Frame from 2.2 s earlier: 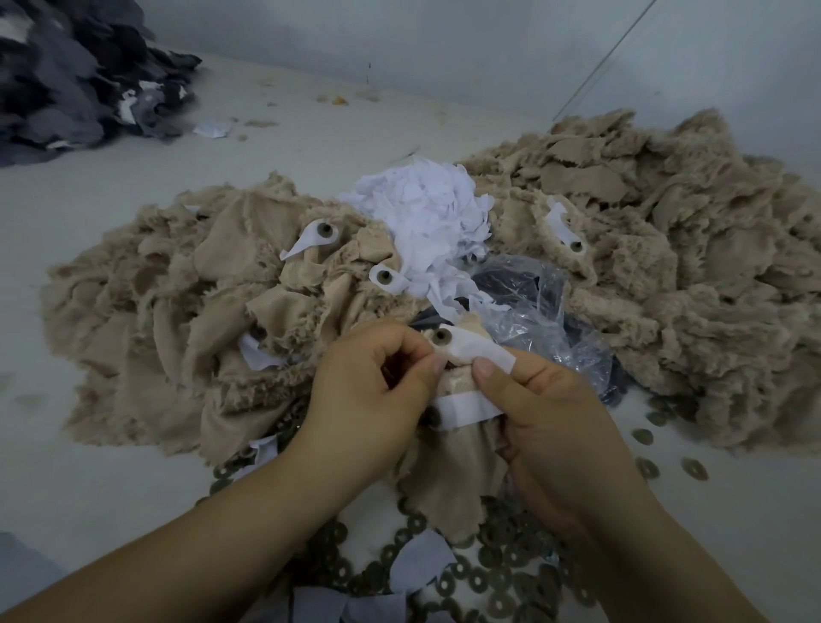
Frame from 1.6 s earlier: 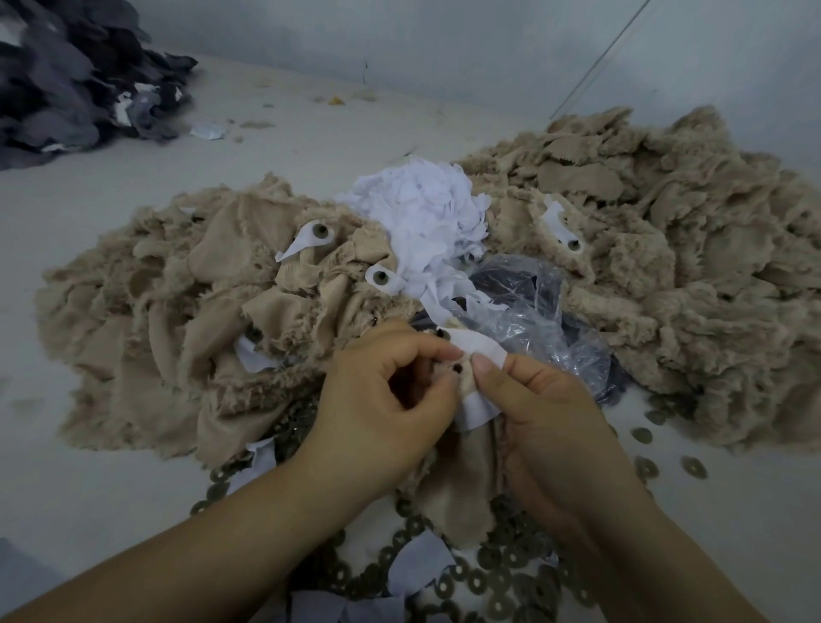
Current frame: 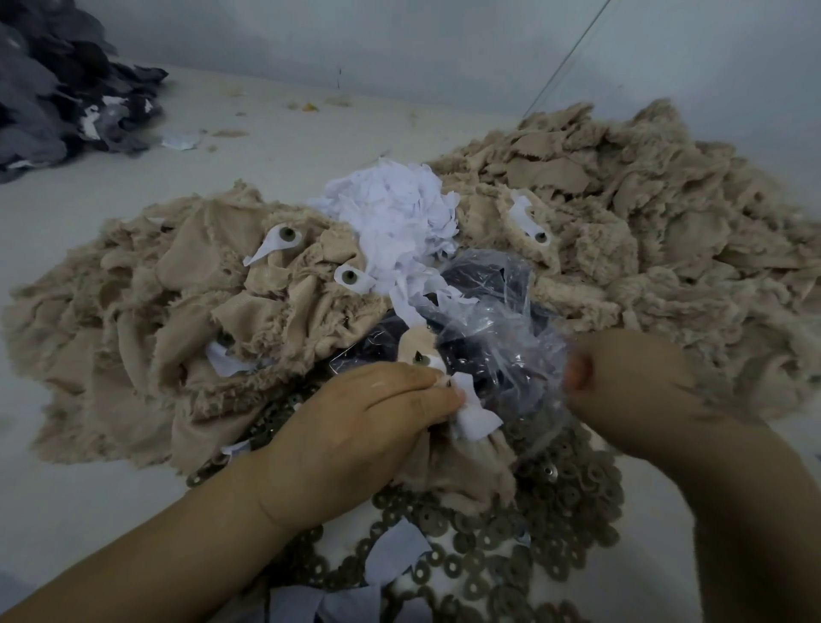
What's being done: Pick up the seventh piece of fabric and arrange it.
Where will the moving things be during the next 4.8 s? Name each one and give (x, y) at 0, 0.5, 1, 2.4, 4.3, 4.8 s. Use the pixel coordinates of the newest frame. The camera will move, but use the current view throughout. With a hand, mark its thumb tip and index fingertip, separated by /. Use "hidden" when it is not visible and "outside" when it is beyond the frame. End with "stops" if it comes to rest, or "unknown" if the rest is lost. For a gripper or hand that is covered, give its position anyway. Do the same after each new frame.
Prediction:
beige plush fabric piece with white labels and eyes: (455, 424) (472, 434) (477, 436) (476, 433) (478, 403) (479, 403)
clear plastic bag of dark parts: (490, 349) (491, 351) (479, 341) (476, 324) stops
left hand: (439, 403)/(456, 375) (455, 426)/(484, 402) (468, 415)/(491, 405) (456, 360)/(459, 349) (467, 324)/(440, 328) (466, 329)/(440, 340)
right hand: (564, 380)/(563, 387) (547, 462)/(569, 437) (517, 361)/(515, 372) (458, 339)/(460, 344) (475, 336)/(474, 317) (475, 332)/(470, 331)

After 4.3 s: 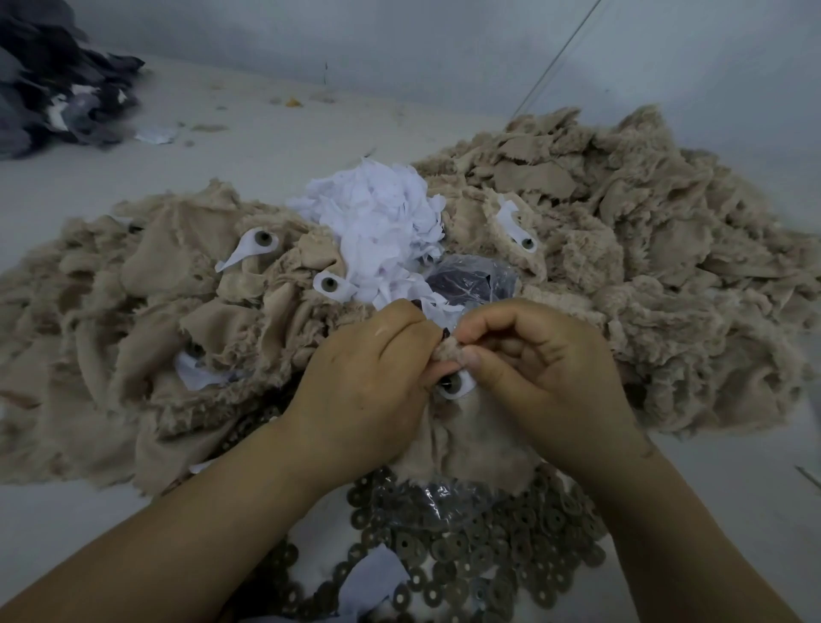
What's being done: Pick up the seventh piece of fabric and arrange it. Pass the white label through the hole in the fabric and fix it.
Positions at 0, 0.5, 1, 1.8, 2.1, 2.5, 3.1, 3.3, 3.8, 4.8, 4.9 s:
beige plush fabric piece with white labels and eyes: (462, 421) (463, 420) (421, 347) (289, 266) stops
plain beige plush fabric piece: (562, 302) (562, 302) (562, 302) (562, 302) (562, 302) (553, 296) (530, 300) (512, 303) (515, 355) (449, 358) (445, 356)
clear plastic bag of dark parts: (459, 347) (459, 347) (459, 347) (474, 383) (479, 391) (473, 390) (448, 393) stops
left hand: (451, 340)/(422, 341) (450, 343)/(423, 353) (434, 312)/(446, 275) (435, 349)/(458, 318) (472, 370)/(490, 345) (502, 364)/(506, 362) (495, 325)/(512, 287) (472, 321)/(488, 309) (439, 382)/(475, 398) (422, 299)/(429, 280) (408, 289)/(414, 270)
right hand: (459, 351)/(458, 333) (459, 347)/(454, 345) (399, 387)/(400, 312) (542, 337)/(554, 287) (549, 338)/(572, 293) (524, 336)/(523, 328) (524, 316)/(517, 301) (524, 338)/(509, 287) (528, 313)/(518, 293) (469, 358)/(463, 325) (485, 345)/(470, 338)

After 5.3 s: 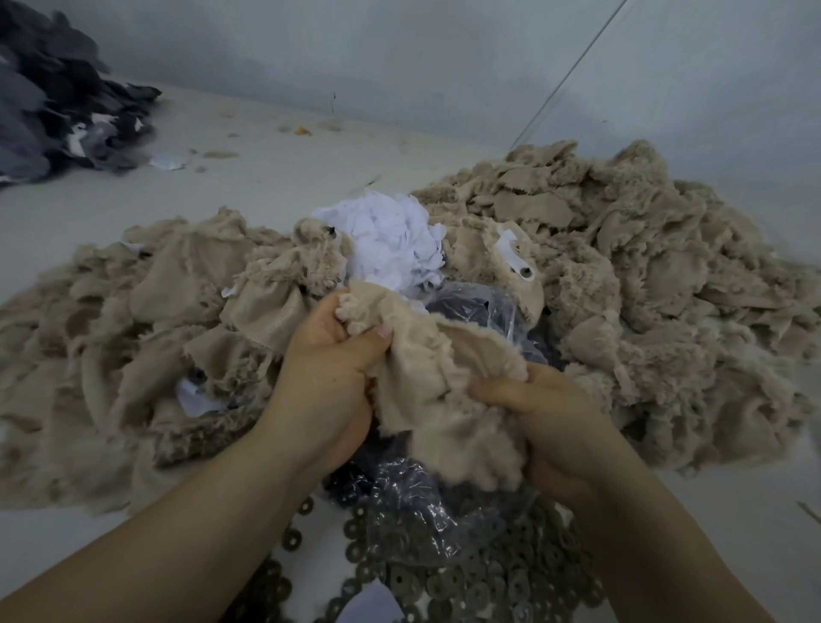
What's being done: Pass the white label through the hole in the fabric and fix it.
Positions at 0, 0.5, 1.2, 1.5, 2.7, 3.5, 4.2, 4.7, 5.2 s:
plain beige plush fabric piece: (439, 388) (479, 434) (459, 381) (447, 379) (462, 412) stops
left hand: (393, 330)/(397, 301) (428, 403)/(447, 339) (427, 321)/(423, 333) (435, 312)/(428, 325) (437, 339)/(431, 368) (431, 326)/(415, 371) (427, 322)/(408, 364) (419, 330)/(418, 372) (432, 327)/(424, 367)
right hand: (461, 388)/(445, 378) (487, 364)/(457, 373) (537, 324)/(447, 336) (485, 321)/(427, 336) (493, 348)/(450, 356) (467, 358)/(441, 352) (456, 365)/(430, 361) (457, 371)/(431, 350) (457, 349)/(426, 362)

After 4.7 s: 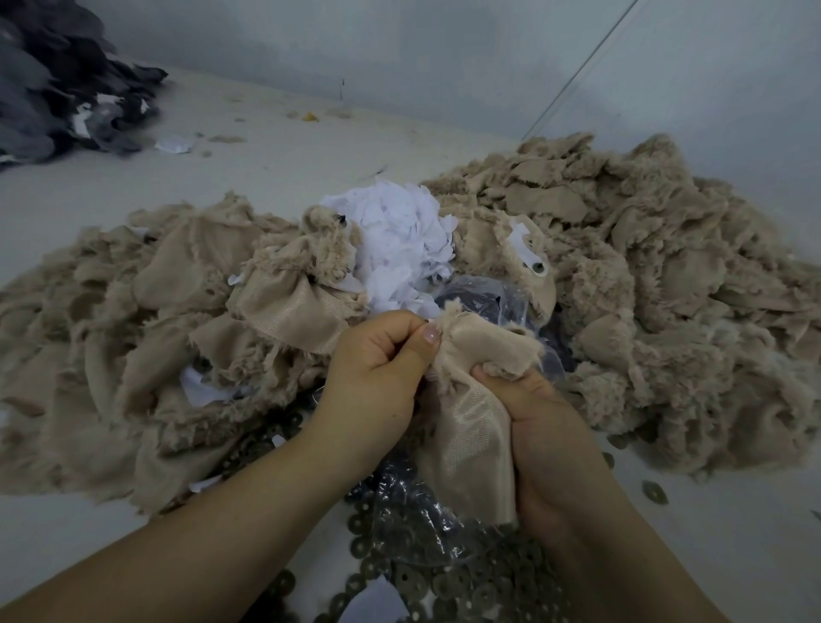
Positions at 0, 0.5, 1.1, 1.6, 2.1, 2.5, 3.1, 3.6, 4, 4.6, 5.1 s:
plain beige plush fabric piece: (472, 411) (474, 415) (463, 428) (460, 429) (454, 419) (453, 418) (457, 417) (458, 418) (461, 420) stops
left hand: (432, 324)/(429, 367) (445, 321)/(435, 362) (446, 332)/(438, 373) (445, 328)/(424, 376) (441, 321)/(427, 364) (455, 369)/(437, 383) (427, 339)/(427, 378) (437, 351)/(430, 381) (451, 339)/(431, 373) (438, 354)/(417, 393) (435, 349)/(417, 395)
right hand: (469, 367)/(442, 344) (471, 344)/(437, 357) (474, 355)/(436, 347) (467, 362)/(427, 351) (459, 355)/(424, 354) (470, 359)/(431, 358) (451, 371)/(423, 363) (450, 376)/(421, 358) (438, 381)/(423, 360) (451, 377)/(420, 366) (460, 368)/(421, 366)

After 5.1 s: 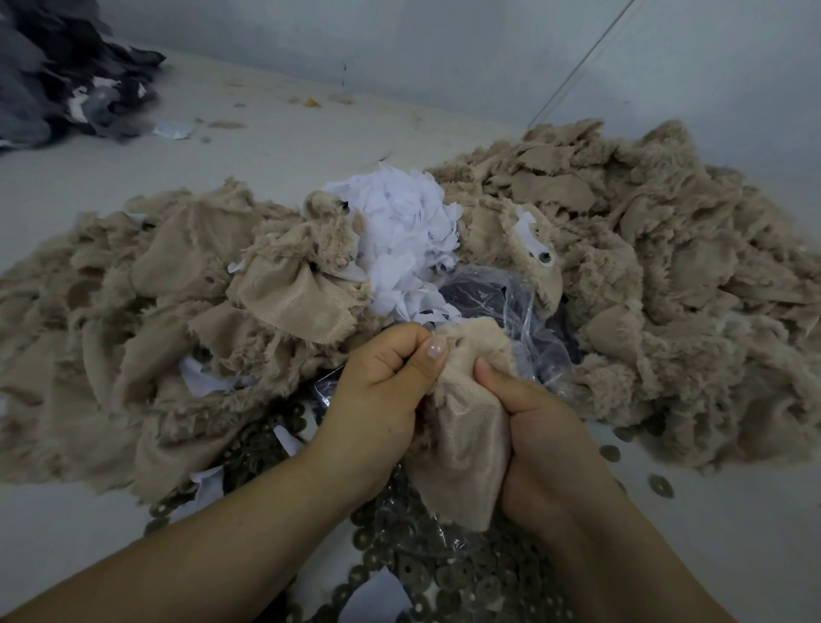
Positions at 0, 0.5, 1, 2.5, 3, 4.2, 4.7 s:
plain beige plush fabric piece: (464, 417) (461, 406) (463, 407) (456, 402) stops
left hand: (441, 339)/(422, 386) (457, 368)/(442, 380) (457, 345)/(445, 376) (431, 335)/(424, 376) (428, 333)/(426, 370) (427, 349)/(422, 387) (420, 341)/(444, 373)
right hand: (466, 359)/(425, 357) (473, 350)/(432, 355) (450, 367)/(421, 361) (467, 352)/(431, 355) (440, 372)/(415, 350) (474, 353)/(432, 350) (470, 352)/(429, 347)

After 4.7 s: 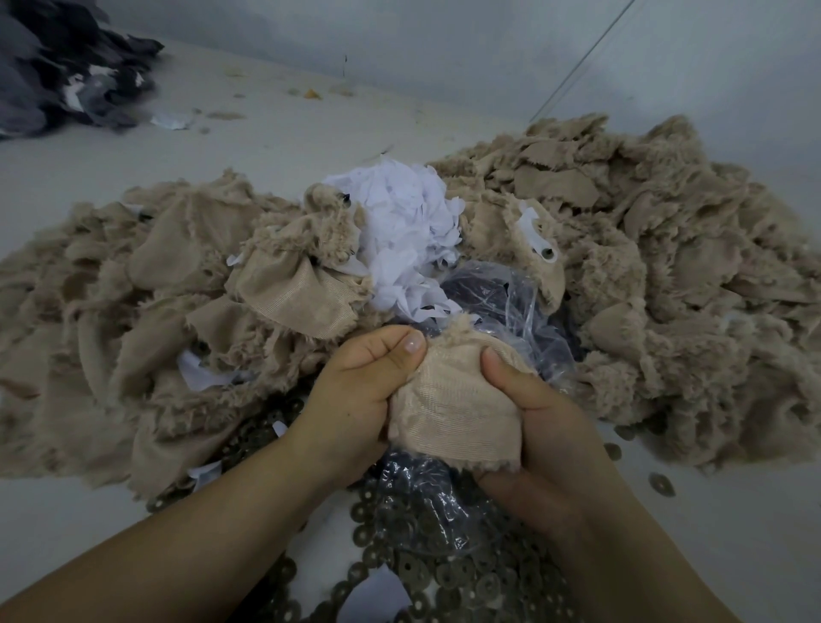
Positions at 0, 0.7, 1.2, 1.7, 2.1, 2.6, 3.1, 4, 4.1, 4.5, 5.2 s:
plain beige plush fabric piece: (458, 398) (459, 413) (459, 423) (453, 423) (452, 421) (461, 424) (471, 423) (468, 429) (468, 436) (466, 436) (471, 424)
left hand: (422, 337)/(446, 370) (436, 348)/(431, 384) (445, 338)/(433, 380) (432, 333)/(424, 370) (435, 333)/(425, 371) (476, 358)/(427, 381) (439, 344)/(428, 391) (438, 338)/(420, 389) (437, 340)/(422, 389) (435, 333)/(421, 380) (466, 340)/(427, 383)
right hand: (472, 349)/(431, 343) (460, 360)/(421, 359) (450, 368)/(416, 357) (453, 369)/(413, 361) (454, 369)/(418, 359) (464, 352)/(448, 380) (468, 362)/(430, 365) (464, 362)/(430, 348) (465, 366)/(427, 353) (470, 366)/(422, 347) (479, 351)/(443, 345)

